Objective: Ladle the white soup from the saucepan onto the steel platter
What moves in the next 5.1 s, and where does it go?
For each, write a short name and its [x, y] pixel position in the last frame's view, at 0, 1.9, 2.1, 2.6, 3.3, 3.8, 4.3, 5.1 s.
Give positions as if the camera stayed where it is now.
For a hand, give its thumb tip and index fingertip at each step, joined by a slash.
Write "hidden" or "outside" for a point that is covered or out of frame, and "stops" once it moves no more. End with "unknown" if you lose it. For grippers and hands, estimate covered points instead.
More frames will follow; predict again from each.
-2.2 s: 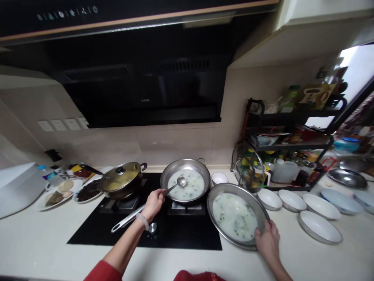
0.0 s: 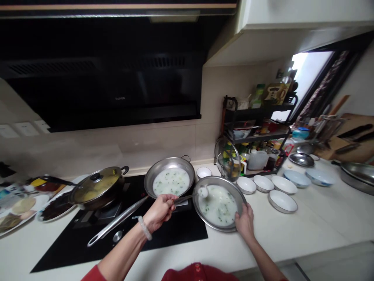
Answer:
steel ladle: [187, 197] hidden [164, 188] [163, 188] [163, 188] [163, 188] [165, 187] [192, 197]

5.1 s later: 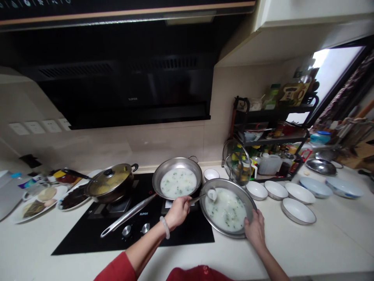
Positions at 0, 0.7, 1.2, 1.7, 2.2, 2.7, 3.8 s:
steel ladle: [200, 198] [185, 185] [166, 188] [170, 191] [170, 190] [170, 189] [176, 187]
left hand: [191, 203]/[194, 202] [176, 192]/[178, 189] [156, 195]/[161, 192] [162, 193]/[163, 195] [162, 192]/[161, 192] [162, 192]/[161, 192] [166, 189]/[166, 188]

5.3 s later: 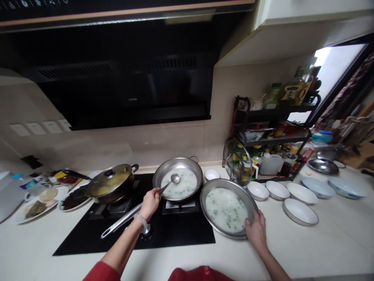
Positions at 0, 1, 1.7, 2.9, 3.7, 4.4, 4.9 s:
steel ladle: hidden [170, 187] [170, 189] [202, 203] [174, 183] [179, 187] [173, 187]

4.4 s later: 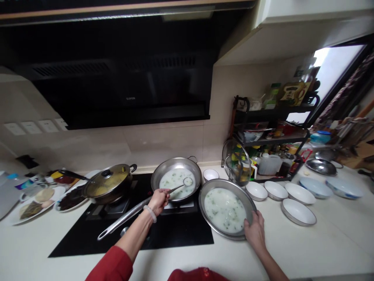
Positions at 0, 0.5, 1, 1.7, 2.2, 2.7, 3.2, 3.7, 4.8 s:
steel ladle: [178, 187] [171, 188] [169, 188] [169, 189] [168, 188] [169, 190] [168, 190] [170, 189] [186, 189]
left hand: [171, 191]/[171, 190] [162, 192]/[165, 189] [161, 192]/[162, 190] [160, 192]/[160, 192] [161, 191]/[160, 192] [161, 192]/[160, 193] [159, 194]/[159, 193] [159, 194]/[160, 192] [176, 192]/[176, 191]

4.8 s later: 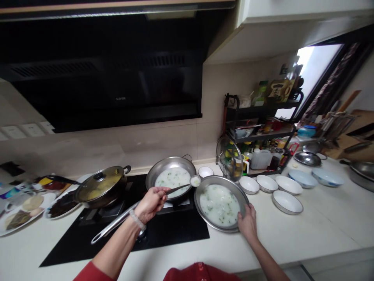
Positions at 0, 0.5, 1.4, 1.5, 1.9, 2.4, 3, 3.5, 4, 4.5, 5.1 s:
steel ladle: [180, 187] [199, 199] [165, 185] [161, 184] [163, 188] [163, 187] [163, 188] [167, 186] [189, 196] [199, 203] [201, 199]
left hand: [170, 191]/[170, 190] [192, 207]/[196, 206] unknown
right hand: [239, 212]/[242, 203] [239, 212]/[242, 203] [239, 212]/[243, 203] [239, 212]/[243, 203] [240, 211]/[243, 204] [240, 211]/[244, 204] [239, 211]/[243, 204] [239, 211]/[243, 203] [239, 211]/[242, 203] [239, 211]/[242, 203] [228, 203]/[227, 190]

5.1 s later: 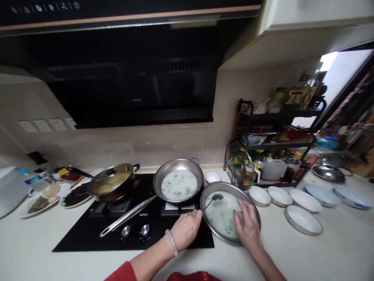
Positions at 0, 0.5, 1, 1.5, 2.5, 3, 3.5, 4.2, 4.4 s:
steel ladle: [208, 205] [194, 176] [193, 181] [194, 184] [198, 187] [201, 187] [236, 203] [233, 200] [214, 190]
left hand: [195, 222]/[202, 220] [188, 200]/[191, 192] [135, 210]/[134, 206] [145, 207]/[145, 203] [145, 205]/[148, 201] [145, 205]/[148, 201] [146, 205]/[148, 199] [144, 208]/[148, 200] [143, 208]/[148, 200]
right hand: [236, 213]/[236, 199] [193, 190]/[185, 187] [196, 179]/[195, 179] [197, 184]/[196, 185] [203, 182]/[205, 183] [210, 185]/[213, 185] [243, 204]/[247, 202] [246, 204]/[247, 203] [227, 195]/[225, 192]

